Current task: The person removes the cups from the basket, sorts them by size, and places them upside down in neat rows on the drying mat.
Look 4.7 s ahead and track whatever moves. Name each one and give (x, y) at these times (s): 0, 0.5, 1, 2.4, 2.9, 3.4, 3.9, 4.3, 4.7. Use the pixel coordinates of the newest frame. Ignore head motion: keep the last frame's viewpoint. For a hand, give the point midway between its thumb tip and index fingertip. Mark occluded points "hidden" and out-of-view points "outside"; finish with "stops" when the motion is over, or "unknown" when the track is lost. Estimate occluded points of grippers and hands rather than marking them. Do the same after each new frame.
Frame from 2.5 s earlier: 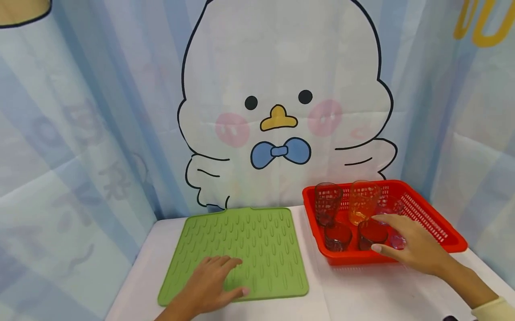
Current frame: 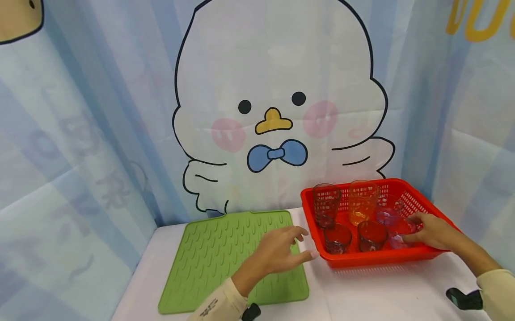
small clear blue glass: (402, 235) (403, 229) (396, 223) (352, 238) (345, 240) (339, 239) (333, 239) (328, 240) (324, 240)
left hand: (313, 243) (332, 232) (342, 226) (353, 231) (345, 231) (339, 228) (333, 230) (330, 233) (322, 232)
right hand: (404, 228) (404, 224) (397, 219) (356, 235) (349, 238) (333, 247) (329, 249) (330, 250) (332, 246)

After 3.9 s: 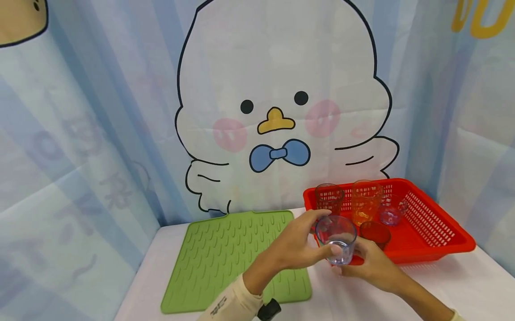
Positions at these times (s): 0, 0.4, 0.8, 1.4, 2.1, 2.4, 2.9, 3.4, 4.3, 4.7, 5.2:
small clear blue glass: (336, 239) (330, 240) (327, 240) (321, 243) (311, 250) (311, 251) (307, 257) (300, 264) (263, 257) (244, 251) (232, 243)
left hand: (336, 230) (333, 233) (325, 232) (311, 240) (292, 253) (271, 270) (238, 279) (199, 287) (183, 295) stops
right hand: (332, 250) (333, 250) (335, 246) (331, 241) (322, 243) (320, 244) (315, 250) (307, 255) (265, 247) (247, 244) (235, 236)

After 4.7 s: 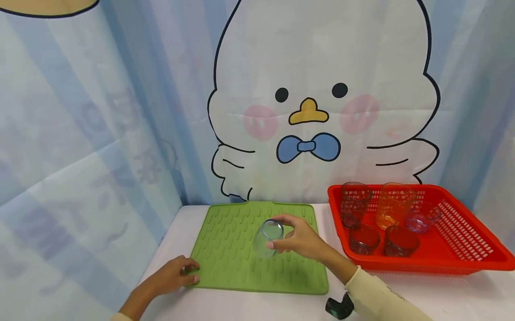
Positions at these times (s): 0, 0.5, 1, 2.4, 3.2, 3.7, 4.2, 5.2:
small clear blue glass: (268, 238) (255, 229) (244, 222) (227, 217) stops
right hand: (270, 232) (257, 223) (245, 216) (228, 210) (225, 211) (232, 205) (246, 202) (307, 223)

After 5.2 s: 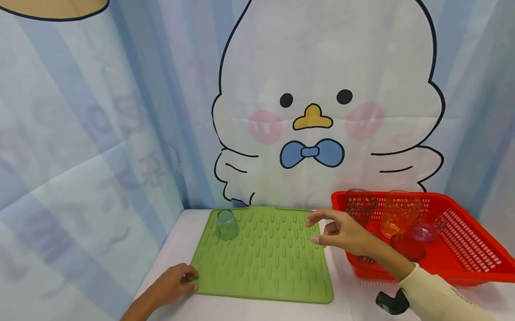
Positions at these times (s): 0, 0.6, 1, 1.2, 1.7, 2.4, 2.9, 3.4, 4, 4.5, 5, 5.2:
small smoky gray glass: (407, 248) (407, 248) (407, 248) (407, 248) (407, 248) (407, 250) (403, 242) (401, 230) (363, 241) (342, 252) (320, 265) (312, 271)
left hand: (201, 282) (203, 282) (202, 281) (203, 281) (203, 281) (204, 281) (207, 280) (217, 272) (245, 267) (265, 263) (285, 264) (292, 268)
right hand: (311, 230) (374, 231) (394, 232) (401, 232) (406, 240) (404, 247) (401, 237) (398, 226) (362, 237) (342, 248) (319, 262) (313, 268)

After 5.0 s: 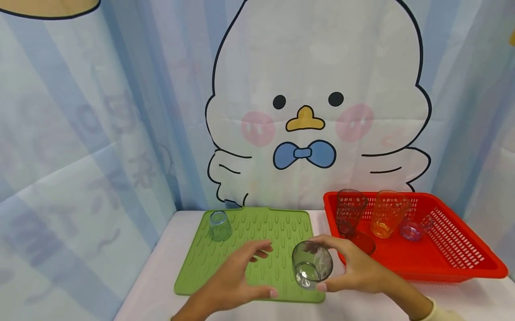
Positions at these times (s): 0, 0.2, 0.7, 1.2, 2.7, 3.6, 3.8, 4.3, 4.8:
small smoky gray glass: (311, 264) (304, 270) (297, 275) (294, 277) (287, 273) (283, 277) (282, 276) (284, 273) (285, 272)
left hand: (278, 264) (285, 268) (292, 275) (293, 276) (286, 268) (288, 271) (287, 271) (282, 268) (276, 270)
right hand: (311, 261) (305, 267) (297, 273) (295, 276) (282, 284) (285, 286) (289, 284) (294, 273) (296, 267)

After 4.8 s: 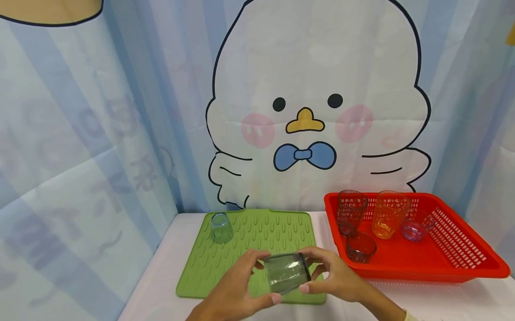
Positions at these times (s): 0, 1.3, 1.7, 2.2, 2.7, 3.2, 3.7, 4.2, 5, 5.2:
small smoky gray glass: (286, 273) (278, 276) (279, 269) (276, 259) (266, 246) (257, 234) (251, 228) (246, 227) stops
left hand: (278, 271) (255, 281) (230, 278) (208, 278) (199, 282) stops
right hand: (298, 268) (287, 266) (288, 260) (282, 250) (270, 236) (259, 225) (251, 219) (246, 220) stops

